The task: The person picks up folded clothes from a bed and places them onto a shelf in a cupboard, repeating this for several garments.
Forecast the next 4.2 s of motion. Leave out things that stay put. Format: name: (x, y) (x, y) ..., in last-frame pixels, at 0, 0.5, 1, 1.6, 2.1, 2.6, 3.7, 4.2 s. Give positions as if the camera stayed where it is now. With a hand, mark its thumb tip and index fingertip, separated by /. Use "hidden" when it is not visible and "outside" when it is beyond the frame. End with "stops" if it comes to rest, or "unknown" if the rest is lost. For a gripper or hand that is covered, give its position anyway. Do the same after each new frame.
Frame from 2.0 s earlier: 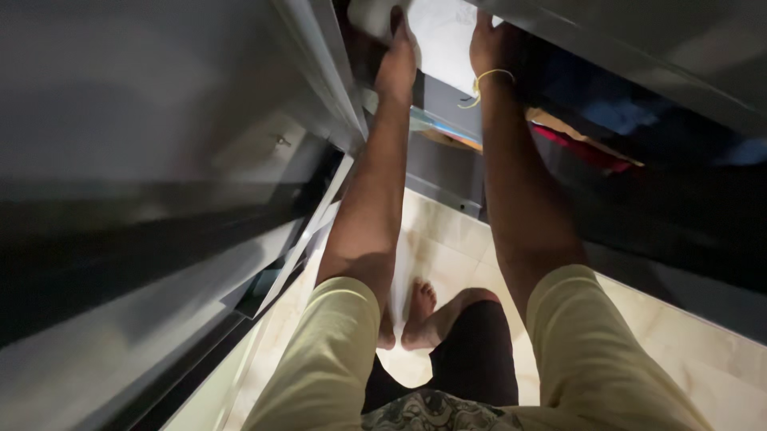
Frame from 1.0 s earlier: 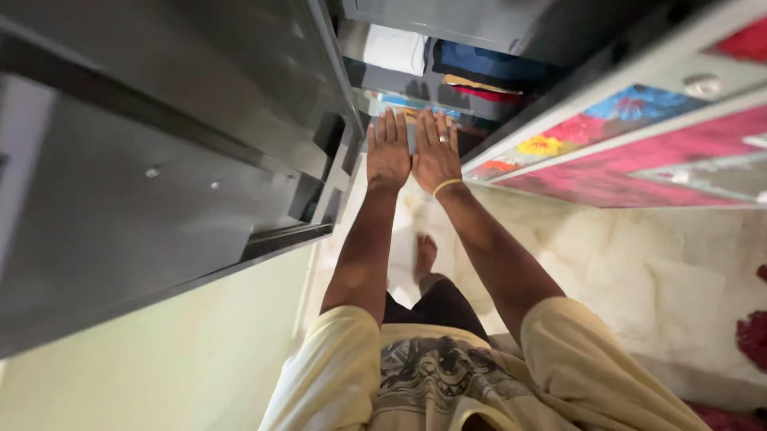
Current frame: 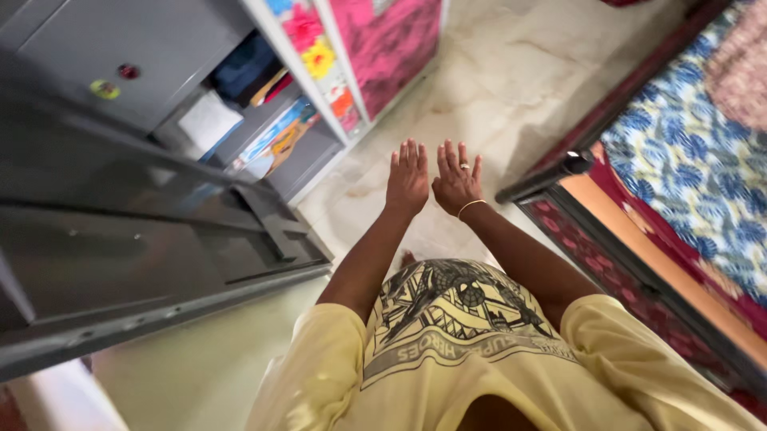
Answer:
left hand: (426, 175)/(419, 145) (598, 219)/(623, 194) (744, 332)/outside outside outside outside outside outside
right hand: (438, 181)/(442, 147) (608, 228)/(643, 205) (757, 348)/outside outside outside outside outside outside

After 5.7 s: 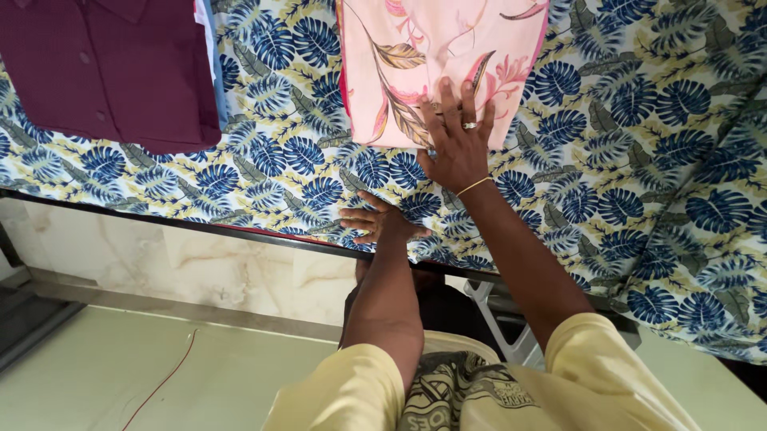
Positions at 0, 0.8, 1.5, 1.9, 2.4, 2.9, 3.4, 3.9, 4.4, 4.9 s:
pale pink leaf-print top: (441, 62) (439, 81) (437, 198) (434, 219) (468, 219) (571, 262) (582, 217) (591, 215) stops
dusty pink top with white embroidery: (423, 141) (423, 141) (438, 219) outside outside outside outside outside outside outside
left hand: (429, 227)/(354, 194) (429, 232)/(353, 199) (357, 217)/(361, 211) (389, 236)/(381, 229) (457, 288)/(456, 268) (509, 311)/(521, 264) (416, 222)/(386, 198) (406, 217)/(396, 203) (413, 245)/(409, 237) (457, 262)/(451, 244)
right hand: (425, 148)/(423, 101) (454, 131)/(423, 97) (439, 254)/(412, 235) (448, 254)/(488, 232) (493, 233)/(497, 221) (597, 303)/(601, 270) (559, 242)/(594, 233) (464, 219)/(465, 209) (482, 252)/(480, 252) (538, 289)/(540, 262)

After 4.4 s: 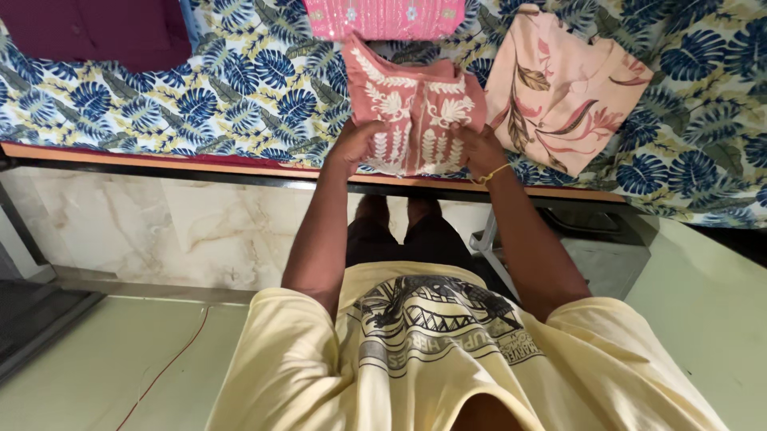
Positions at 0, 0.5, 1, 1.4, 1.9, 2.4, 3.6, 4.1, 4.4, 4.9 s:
dusty pink top with white embroidery: (415, 114) (524, 161) outside outside outside outside outside outside outside outside
left hand: (385, 126)/(383, 126) (424, 120)/(419, 110) (381, 179)/(378, 155) (238, 307)/(237, 266) (112, 430)/(103, 394) outside outside outside outside outside
right hand: (454, 126)/(453, 128) (506, 133)/(507, 109) (474, 148)/(455, 133) (351, 189)/(331, 178) (126, 372)/(117, 343) (17, 380)/(19, 368) outside outside outside outside

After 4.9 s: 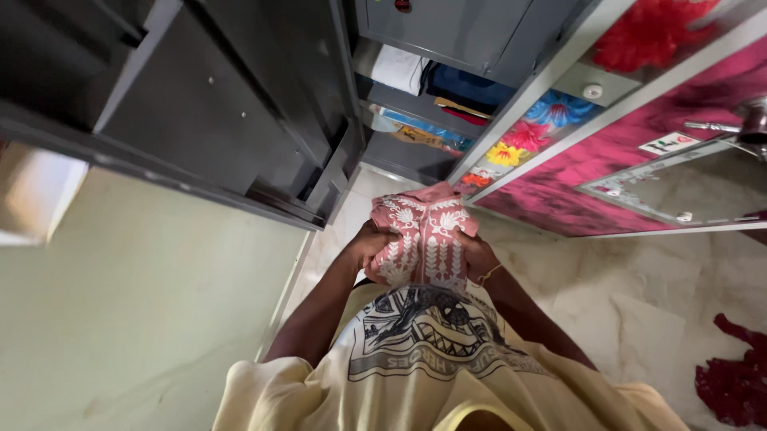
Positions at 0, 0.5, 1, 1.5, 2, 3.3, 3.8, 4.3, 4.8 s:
dusty pink top with white embroidery: (422, 237) (400, 151) (406, 90) (399, 80) (397, 72) (394, 72) (394, 72) (394, 72) hidden
left hand: (398, 237)/(397, 233) (385, 166)/(373, 162) (391, 90)/(382, 72) unknown
right hand: (456, 229)/(445, 224) (429, 158)/(423, 160) (422, 104)/(421, 101) (426, 68)/(425, 63) unknown

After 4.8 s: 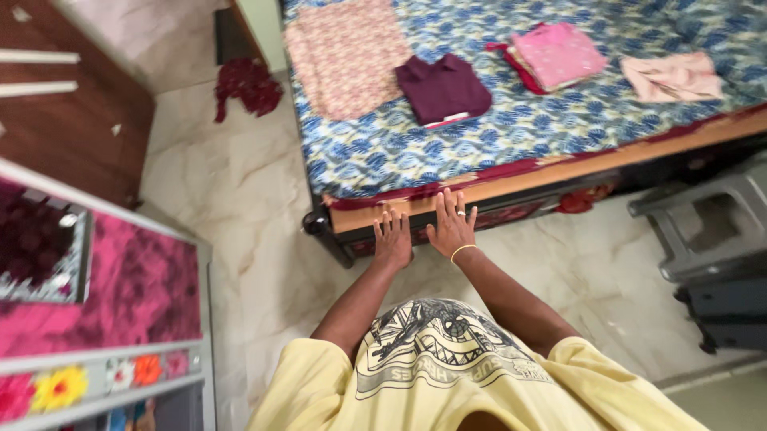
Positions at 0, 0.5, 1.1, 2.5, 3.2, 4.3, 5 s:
pale pink leaf-print top: (674, 77) (674, 77) (674, 77) (674, 77) (674, 77) (667, 78) (654, 102)
left hand: (405, 248)/(400, 212) (477, 223)/(491, 193) (535, 194)/(554, 166) (687, 120)/(696, 90) (708, 87)/(694, 68) (644, 87)/(619, 89) (653, 117)/(635, 119)
right hand: (428, 229)/(441, 195) (509, 222)/(539, 195) (562, 190)/(604, 171) (702, 116)/(736, 95) (709, 85)/(725, 68) (694, 77)/(703, 75) (677, 98)/(670, 103)

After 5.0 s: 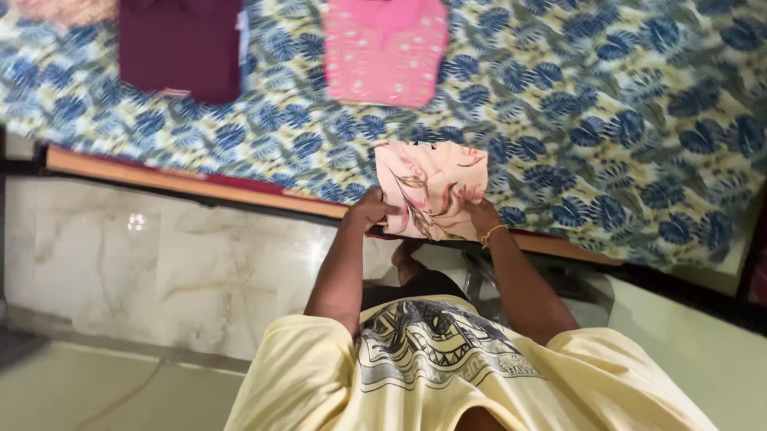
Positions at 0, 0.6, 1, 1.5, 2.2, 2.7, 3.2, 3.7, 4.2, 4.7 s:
pale pink leaf-print top: (431, 189) (266, 266) (189, 306) (86, 304) outside outside outside outside outside outside
left hand: (401, 213)/(397, 199) (248, 299)/(250, 291) (188, 337)/(186, 328) (96, 333)/(95, 328) outside outside outside outside outside outside
right hand: (460, 197)/(459, 196) (302, 256)/(300, 249) (213, 290)/(213, 283) (97, 281)/(101, 278) outside outside outside outside outside outside

